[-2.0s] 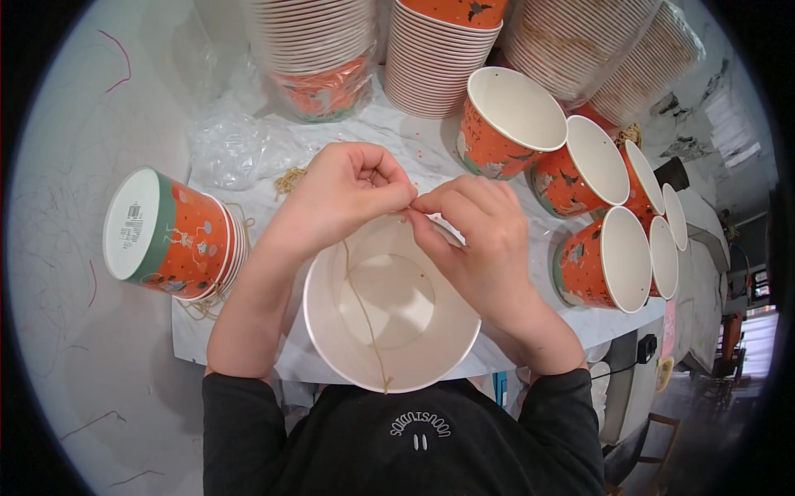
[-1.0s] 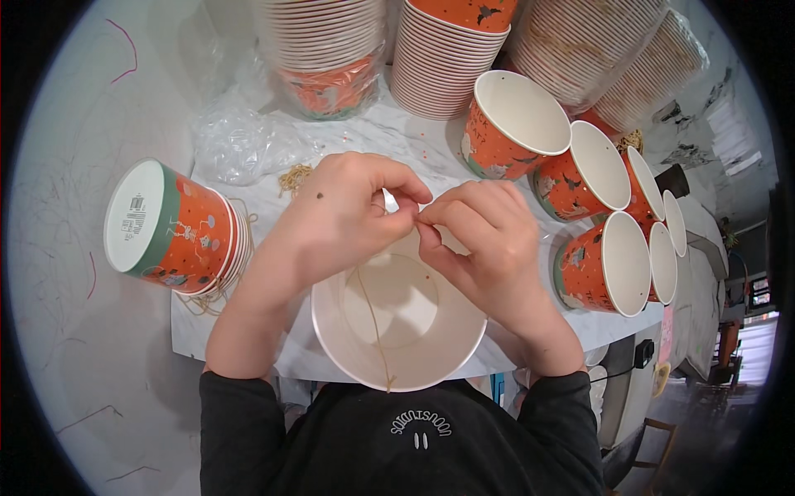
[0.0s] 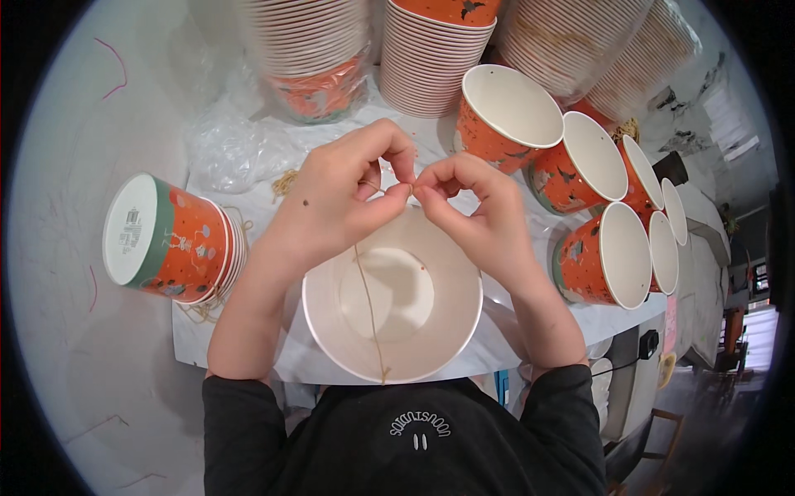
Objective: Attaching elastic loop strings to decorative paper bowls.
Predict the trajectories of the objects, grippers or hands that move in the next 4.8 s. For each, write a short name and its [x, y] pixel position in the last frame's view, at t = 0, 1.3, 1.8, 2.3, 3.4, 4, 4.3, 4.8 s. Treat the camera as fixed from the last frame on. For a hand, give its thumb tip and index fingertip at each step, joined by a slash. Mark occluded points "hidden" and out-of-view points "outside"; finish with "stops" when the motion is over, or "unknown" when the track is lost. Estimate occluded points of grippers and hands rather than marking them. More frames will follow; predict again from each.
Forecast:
tan string piece: [368, 291] [360, 288] [366, 290] [359, 289] [350, 289] [349, 291] [339, 292] [357, 296]
left hand: [396, 193]/[394, 174] [390, 184]/[382, 176] [377, 201]/[392, 200] [397, 200]/[392, 190] [383, 202]/[382, 190] [366, 203]/[366, 196] [366, 204]/[367, 191] [395, 194]/[402, 160]
right hand: [420, 197]/[425, 187] [413, 193]/[411, 184] [411, 192]/[410, 191] [415, 199]/[416, 195] [419, 207]/[426, 197] [419, 219]/[426, 208] [420, 218]/[426, 207] [408, 215]/[413, 195]

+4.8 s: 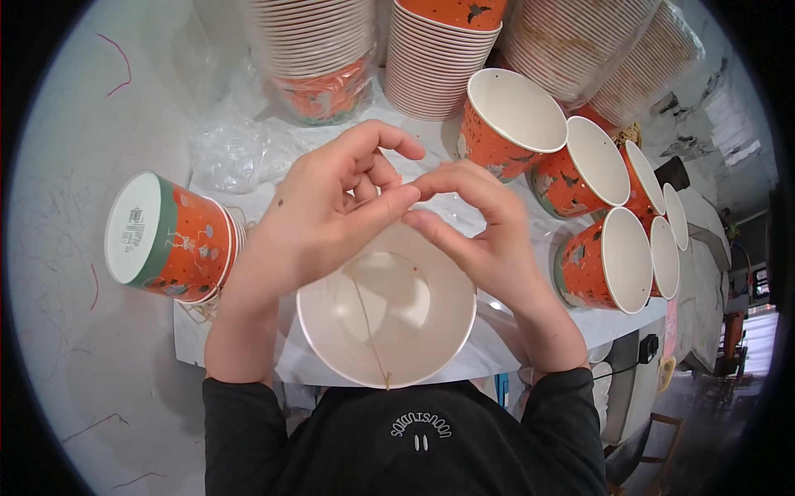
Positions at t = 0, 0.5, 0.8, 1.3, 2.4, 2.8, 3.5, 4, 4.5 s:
orange Halloween paper bowl: [386, 300] [392, 312] [379, 274] [454, 59] [397, 110] stops
orange Halloween paper bowl: [511, 123] [511, 123] [511, 123] [511, 123] [511, 123] [511, 123] [511, 123] [511, 119] [420, 192]
tan string piece: [360, 298] [366, 302] [346, 154] [359, 174] [342, 166] [336, 164] stops
tan string piece: hidden hidden hidden hidden hidden [392, 240] [554, 242] [516, 277] [496, 291]
bundle of tan strings: [281, 187] [281, 187] [281, 187] [281, 187] [353, 256] [352, 263] [389, 256] stops
left hand: [400, 196]/[407, 163] [418, 210]/[417, 136] [308, 160]/[287, 98] [311, 175]/[304, 151] [355, 241]/[354, 226] [362, 262]/[361, 243] [390, 262]/[379, 262] [403, 227]/[402, 214] [472, 258]/[481, 177]
right hand: [413, 218]/[417, 198] [417, 218]/[425, 207] [422, 215]/[427, 201] [467, 148]/[499, 97] [394, 243]/[390, 228] [411, 212]/[408, 212] [738, 249]/[740, 234] [521, 168]/[522, 144] [485, 245]/[488, 197]

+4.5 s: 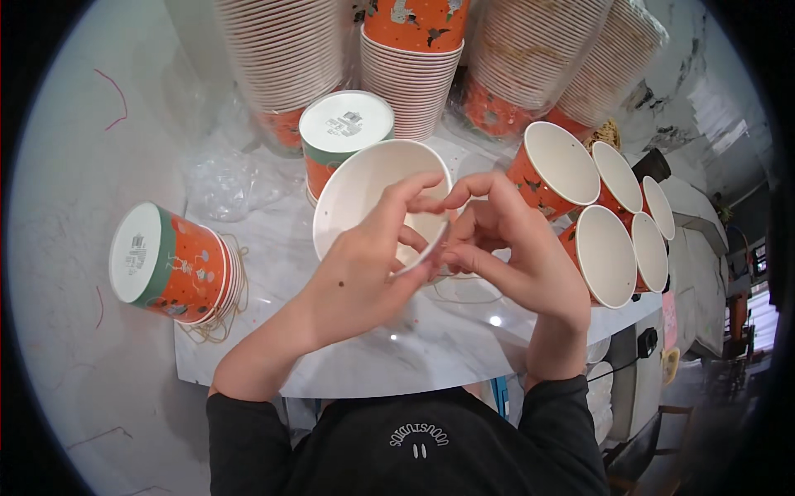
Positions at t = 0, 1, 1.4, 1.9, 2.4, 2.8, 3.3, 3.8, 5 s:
orange Halloween paper bowl: [381, 211] [397, 240] [398, 239] [397, 235] [401, 236] [396, 238] [375, 256] [414, 248] [401, 329]
tan string piece: [462, 295] [420, 231] [416, 228] [473, 288] [473, 288] [469, 285] [465, 285] [423, 245] [437, 231]
left hand: [438, 267]/[439, 193] [406, 229]/[407, 222] [400, 227]/[403, 223] [408, 260]/[411, 185] [413, 261]/[421, 193] [407, 238]/[421, 217] [399, 237]/[409, 231] [398, 256]/[407, 237] [411, 241]/[418, 240]
right hand: [449, 254]/[447, 210] [431, 235]/[434, 222] [431, 240]/[428, 224] [441, 218]/[446, 208] [443, 221]/[449, 213] [441, 232]/[444, 221] [437, 240]/[437, 222] [428, 255]/[425, 233] [465, 240]/[458, 227]

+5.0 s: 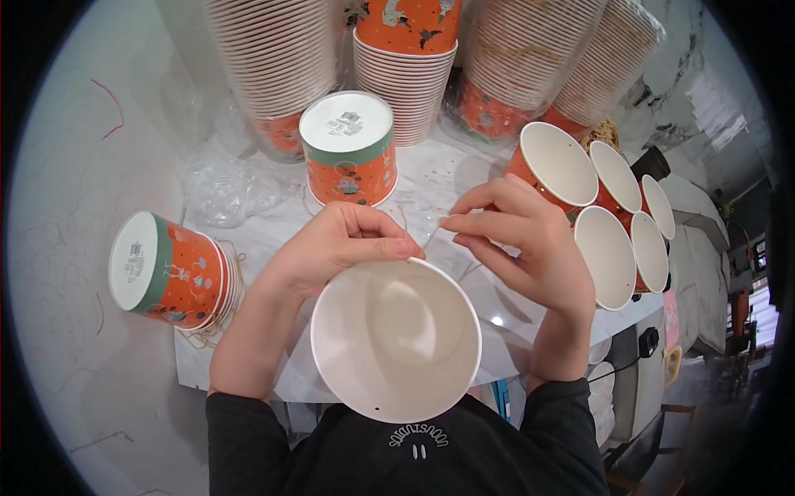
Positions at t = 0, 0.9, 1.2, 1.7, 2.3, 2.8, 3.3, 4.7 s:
orange Halloween paper bowl: [396, 335] [413, 333] [412, 327] [413, 328] [412, 327] [414, 324] stops
tan string piece: [432, 236] [414, 229] [414, 234] [417, 238] [410, 241] [407, 239] stops
left hand: [406, 246]/[414, 245] [410, 249]/[415, 240] [417, 232]/[409, 203] [405, 231]/[411, 208] [398, 232]/[406, 221] [399, 238]/[396, 236] [397, 215]/[404, 223] [398, 216]/[404, 228]
right hand: [462, 244]/[454, 231] [433, 228]/[428, 218] [431, 232]/[428, 219] [433, 226]/[427, 219] [416, 233]/[417, 214] [413, 230]/[416, 213] [423, 232]/[423, 221] [419, 231]/[425, 229]

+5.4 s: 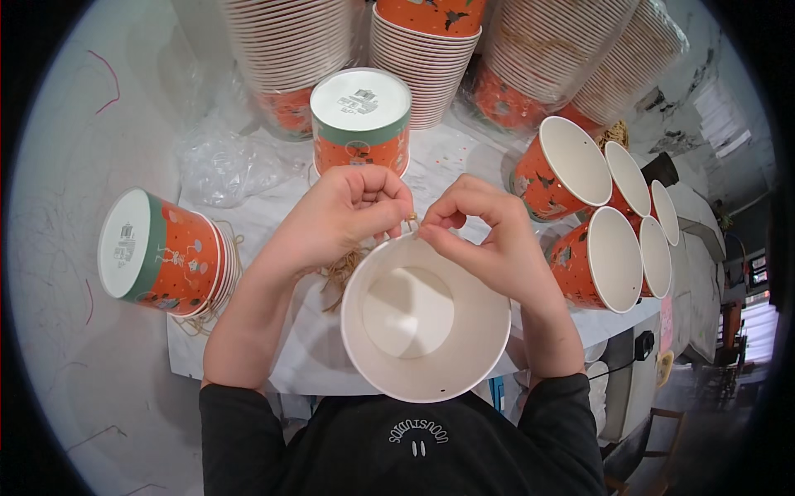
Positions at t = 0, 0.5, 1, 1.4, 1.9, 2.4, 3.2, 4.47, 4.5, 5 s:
orange Halloween paper bowl: [424, 316] [427, 314] [426, 315] [425, 315] [423, 319] [433, 289] [449, 213] [458, 202] [458, 202] [452, 215]
tan string piece: [412, 222] [417, 230] [419, 232] [400, 222] [367, 204] [383, 205] [423, 205] [490, 184] [495, 184] [480, 215]
left hand: [410, 208]/[409, 212] [403, 212]/[410, 200] [401, 230]/[395, 225] [421, 223]/[423, 190] [318, 170]/[275, 161] [335, 210]/[301, 186] [361, 258]/[348, 218] [403, 245]/[403, 234] [408, 246]/[408, 233] [398, 247]/[434, 233]
right hand: [431, 237]/[437, 226] [439, 244]/[443, 237] [445, 249]/[443, 239] [414, 238]/[419, 223] [437, 244]/[439, 234] [462, 220]/[461, 204] [502, 165]/[502, 153] [436, 255]/[427, 242] [439, 257]/[430, 243] [599, 222]/[599, 202]

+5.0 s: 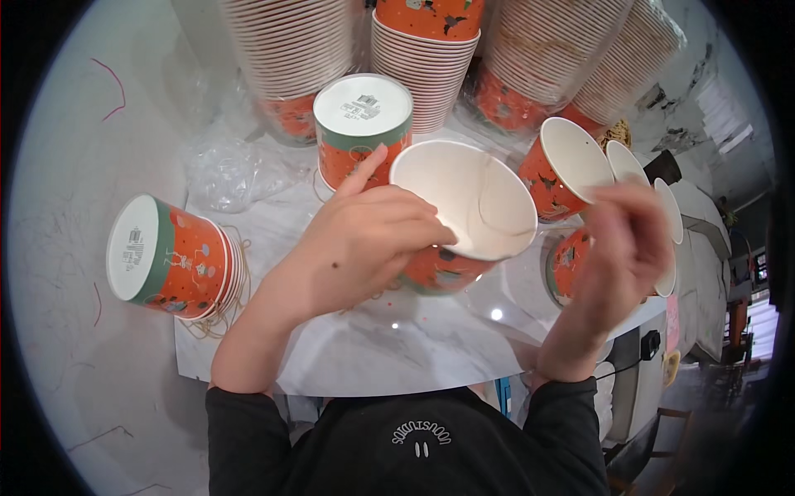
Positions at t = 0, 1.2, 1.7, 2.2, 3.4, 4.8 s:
orange Halloween paper bowl: [458, 217] [426, 234] [423, 233] [417, 232] [451, 254] [438, 328]
tan string piece: [487, 217] [411, 164] [410, 166] [381, 169] [450, 220] [393, 253]
left hand: [405, 249]/[441, 235] [429, 238]/[439, 209] [424, 208]/[443, 215] [428, 227]/[441, 220] [417, 247]/[423, 209] [379, 293]/[388, 236]
right hand: [604, 223]/[603, 203] [465, 236]/[465, 224] [465, 236]/[466, 225] [466, 246]/[464, 232] [465, 245]/[463, 230] [417, 247]/[417, 244]

